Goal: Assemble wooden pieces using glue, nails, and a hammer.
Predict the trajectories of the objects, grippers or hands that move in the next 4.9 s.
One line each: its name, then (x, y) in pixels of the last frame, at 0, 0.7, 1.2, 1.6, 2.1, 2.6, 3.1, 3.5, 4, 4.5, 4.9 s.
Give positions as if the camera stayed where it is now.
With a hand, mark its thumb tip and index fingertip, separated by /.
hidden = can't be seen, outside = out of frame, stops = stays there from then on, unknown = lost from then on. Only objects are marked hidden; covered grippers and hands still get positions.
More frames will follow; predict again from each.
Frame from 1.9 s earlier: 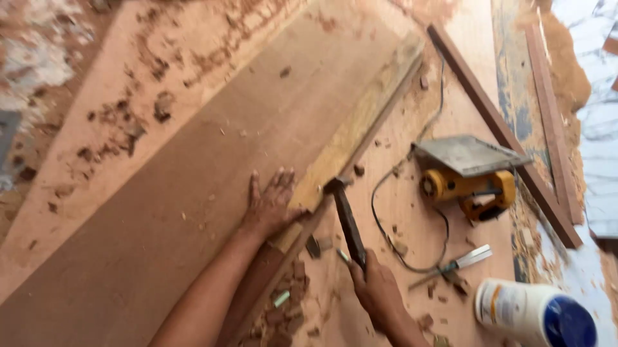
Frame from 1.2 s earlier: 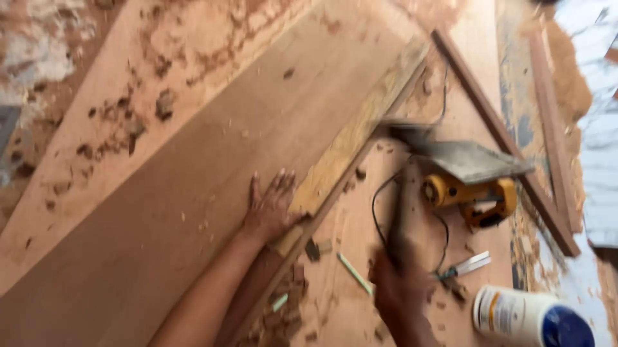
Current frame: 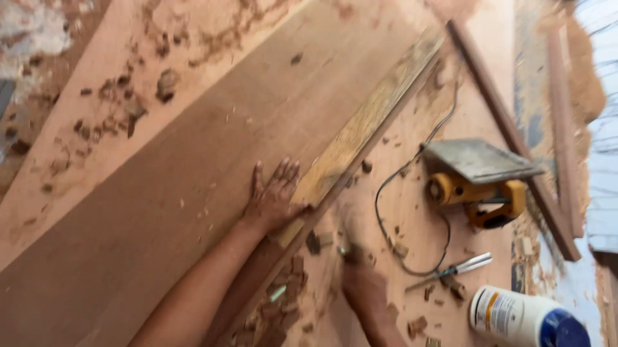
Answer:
hammer with dark handle: (348, 227) (360, 229) (402, 261) (406, 273) (397, 278) (391, 277) (372, 271) (380, 270) (410, 265) (446, 240) (461, 206)
small white box of nails: hidden hidden outside outside outside outside outside outside (292, 258) (266, 172) (252, 125)
right hand: (354, 274)/(360, 270) (355, 271)/(365, 263) (386, 278)/(386, 285) (392, 288)/(390, 292) (384, 295)/(383, 300) (376, 297)/(376, 302) (356, 298)/(359, 293) (363, 302)/(373, 295) (396, 289)/(404, 282) (444, 270)/(449, 261) (468, 241)/(472, 243)

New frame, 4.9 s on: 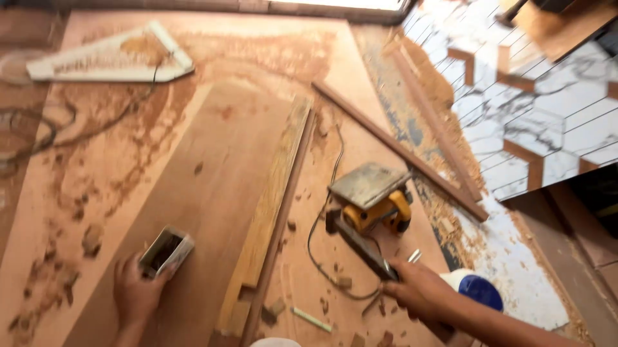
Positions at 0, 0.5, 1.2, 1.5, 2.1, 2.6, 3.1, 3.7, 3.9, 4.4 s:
hammer with dark handle: (369, 253) (378, 162) (330, 111) (329, 115) (318, 122) (321, 126) (329, 104) (325, 112) (323, 111) (325, 105)
small white box of nails: (166, 254) (156, 237) hidden hidden hidden hidden hidden hidden hidden hidden
left hand: (172, 262)/(146, 246) (213, 205)/(211, 195) (294, 99)/(292, 90) (293, 100)/(291, 93) (291, 103)/(289, 95) (289, 104)/(285, 98) (300, 138)/(275, 112) stops
right hand: (382, 286)/(389, 282) (385, 189)/(392, 193) (329, 127)/(333, 126) (330, 132)/(333, 130) (322, 140)/(326, 136) (323, 139)/(329, 136) (325, 124)/(331, 121) (322, 131)/(330, 128) (320, 130)/(329, 127) (320, 125)/(327, 126)

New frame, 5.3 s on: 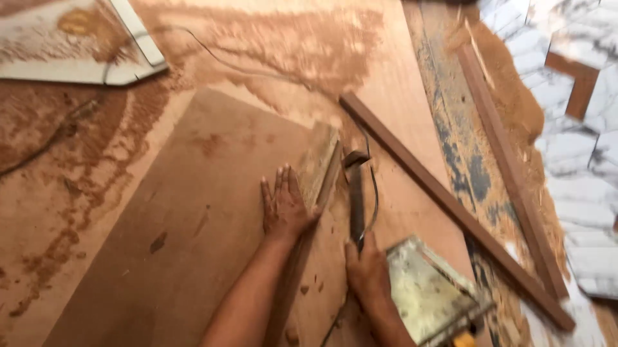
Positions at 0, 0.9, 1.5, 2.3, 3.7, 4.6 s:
hammer with dark handle: (357, 207) (343, 200) (370, 182) (333, 202) (396, 212) outside
left hand: (322, 206)/(289, 166) (318, 203)/(290, 162) (321, 200)/(289, 160) (324, 203)/(290, 164) (300, 225)/(286, 195) outside
right hand: (349, 238)/(360, 232) (339, 233)/(350, 224) (360, 219)/(367, 216) (333, 236)/(348, 228) (386, 241)/(393, 247) outside

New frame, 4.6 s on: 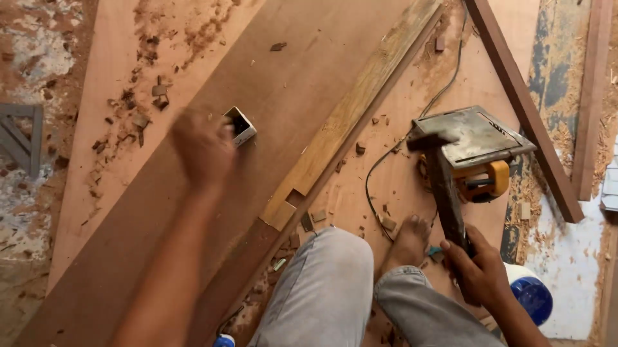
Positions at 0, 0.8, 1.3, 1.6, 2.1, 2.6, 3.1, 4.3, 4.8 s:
hammer with dark handle: (447, 207) (445, 217) (374, 187) (367, 196) (393, 169) (379, 137) (377, 141) (438, 123) (401, 115)
small nail: hidden hidden hidden (273, 182) (355, 99) (352, 99) hidden hidden hidden
left hand: (236, 148)/(233, 139) (204, 130)/(204, 135) (230, 159)/(228, 155) (265, 179)/(278, 174) (353, 101)/(357, 95) (352, 101)/(356, 96) (346, 153)/(321, 115) (340, 158)/(317, 119) (340, 152)/(317, 111)
right hand: (446, 245)/(449, 234) (434, 253)/(438, 247) (378, 224)/(386, 214) (371, 228)/(383, 210) (389, 200)/(397, 189) (380, 168)/(390, 158) (380, 174)/(392, 167) (396, 161)/(404, 160) (383, 151)/(395, 148)

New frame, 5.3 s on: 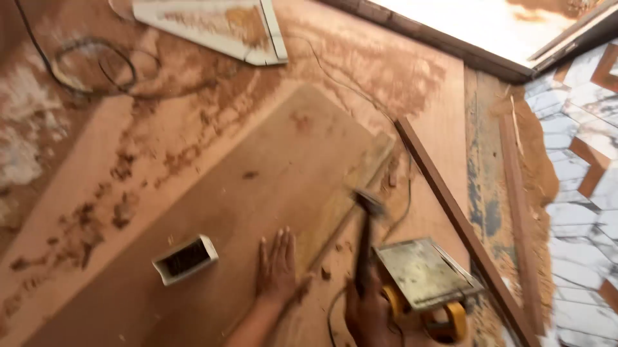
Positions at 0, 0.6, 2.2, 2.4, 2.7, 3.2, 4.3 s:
hammer with dark handle: (363, 251) (356, 298) hidden outside outside outside outside
small nail: hidden hidden (215, 323) (226, 332) (230, 328) (245, 310) (224, 334)
left hand: (316, 261)/(289, 219) (176, 256)/(190, 249) (214, 330)/(220, 322) (219, 334)/(229, 330) (228, 330)/(231, 318) (245, 310)/(247, 298) (223, 337)/(225, 325)
right hand: (358, 282)/(367, 275) (346, 322)/(348, 318) unknown

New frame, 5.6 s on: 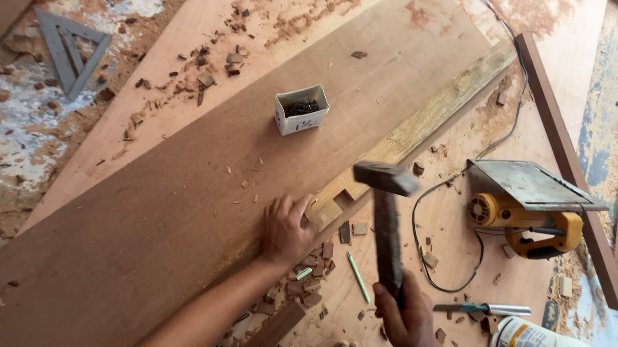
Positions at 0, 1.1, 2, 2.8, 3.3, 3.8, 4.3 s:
hammer with dark handle: (387, 241) (374, 263) (368, 256) (363, 253) (367, 256) (368, 258) (360, 256)
left hand: (325, 217)/(306, 194) (313, 206)/(321, 202) (318, 200)/(315, 195) (314, 202)/(307, 188) (310, 193)/(314, 191) (319, 197)/(319, 193) (316, 201)/(316, 189)
right hand: (380, 284)/(386, 274) (370, 296)/(372, 292) (369, 295)/(373, 278) (366, 294)/(375, 268) (366, 295)/(371, 286) (368, 298)/(375, 280) (367, 294)/(373, 268)

